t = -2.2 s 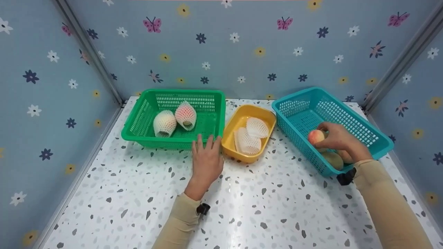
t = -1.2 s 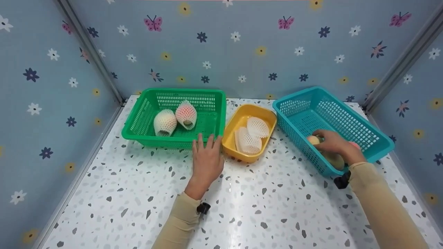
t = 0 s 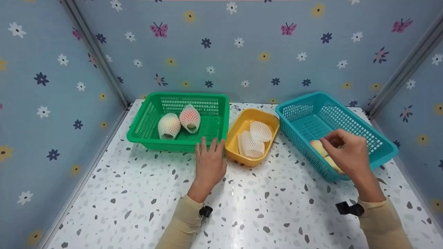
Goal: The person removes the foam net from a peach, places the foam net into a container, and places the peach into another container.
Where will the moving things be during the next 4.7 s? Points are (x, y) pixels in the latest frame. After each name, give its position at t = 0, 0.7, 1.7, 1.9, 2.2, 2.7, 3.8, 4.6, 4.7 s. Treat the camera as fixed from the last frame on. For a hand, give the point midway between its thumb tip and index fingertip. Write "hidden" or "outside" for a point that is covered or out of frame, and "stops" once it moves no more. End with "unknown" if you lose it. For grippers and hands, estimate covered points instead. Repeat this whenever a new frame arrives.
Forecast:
pale yellow peach: (170, 125) (170, 125) (170, 125) (170, 125) (170, 125) (172, 123) (170, 121) (183, 125) (189, 128)
white foam net: (170, 126) (170, 126) (170, 126) (170, 126) (170, 126) (173, 124) (171, 122) (184, 127) (189, 129)
left hand: (219, 145) (220, 145) (200, 126) (187, 116) (174, 114) (168, 119) (166, 110) (176, 118) (181, 123)
right hand: (317, 137) (299, 161) (279, 179) (280, 181) (281, 183) (280, 187) stops

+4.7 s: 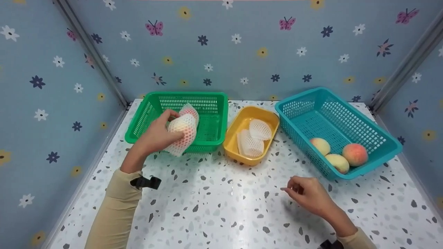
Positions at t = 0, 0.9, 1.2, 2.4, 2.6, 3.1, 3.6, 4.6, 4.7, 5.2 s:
pale yellow peach: (182, 130) (218, 174) (232, 179) (247, 188) (247, 188) (249, 190) (252, 186) stops
white foam net: (181, 133) (218, 175) (233, 180) (246, 190) (246, 190) (248, 191) (252, 186) stops
left hand: (177, 123) (217, 169) (228, 174) (250, 182) (250, 183) (250, 185) (253, 178) stops

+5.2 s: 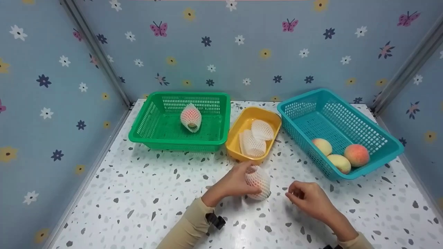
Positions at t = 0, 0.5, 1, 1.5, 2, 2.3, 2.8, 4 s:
white foam net: (258, 183) (257, 176) (255, 176) (257, 177) (256, 177) (256, 177) (257, 179) (252, 176)
left hand: (254, 174) (252, 169) (252, 171) (254, 172) (253, 170) (255, 166) (255, 167) (250, 160)

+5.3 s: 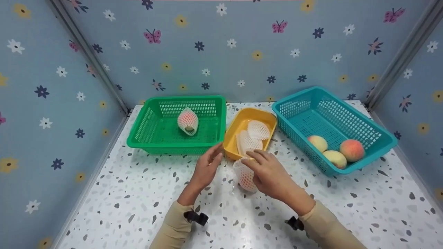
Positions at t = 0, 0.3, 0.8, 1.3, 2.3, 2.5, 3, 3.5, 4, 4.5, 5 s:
pale yellow peach: (248, 178) (247, 180) (247, 179) (253, 180) (249, 178) (243, 172) stops
white foam net: (246, 175) (245, 178) (245, 177) (253, 178) (251, 172) (253, 167) (259, 167) (259, 156) (256, 138) (252, 123) (248, 122)
right hand: (244, 163) (234, 165) (237, 165) (249, 165) (255, 156) (257, 155) (261, 152) (266, 146) (266, 136) (255, 119) (248, 114)

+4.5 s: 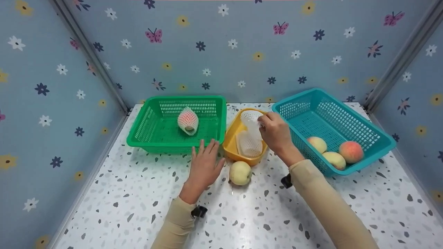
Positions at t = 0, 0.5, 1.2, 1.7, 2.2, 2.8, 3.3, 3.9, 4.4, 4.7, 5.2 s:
white foam net: (253, 123) (249, 122) (244, 133) (245, 133) (244, 139) (244, 138) (245, 137) (244, 135) (247, 137) stops
right hand: (256, 119) (248, 114) (240, 134) (233, 137) (236, 139) (235, 140) (236, 140) (235, 136) (240, 142) (237, 158) (228, 172)

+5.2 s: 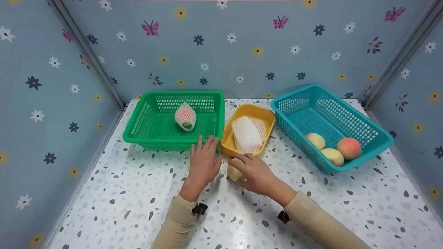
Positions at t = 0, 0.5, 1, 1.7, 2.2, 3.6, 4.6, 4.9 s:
pale yellow peach: (237, 170) (238, 170) (238, 173) (270, 158) (309, 131) (332, 131) (328, 135) (328, 136)
right hand: (227, 168) (227, 168) (227, 172) (263, 157) (302, 131) (325, 125) (323, 125) (325, 122)

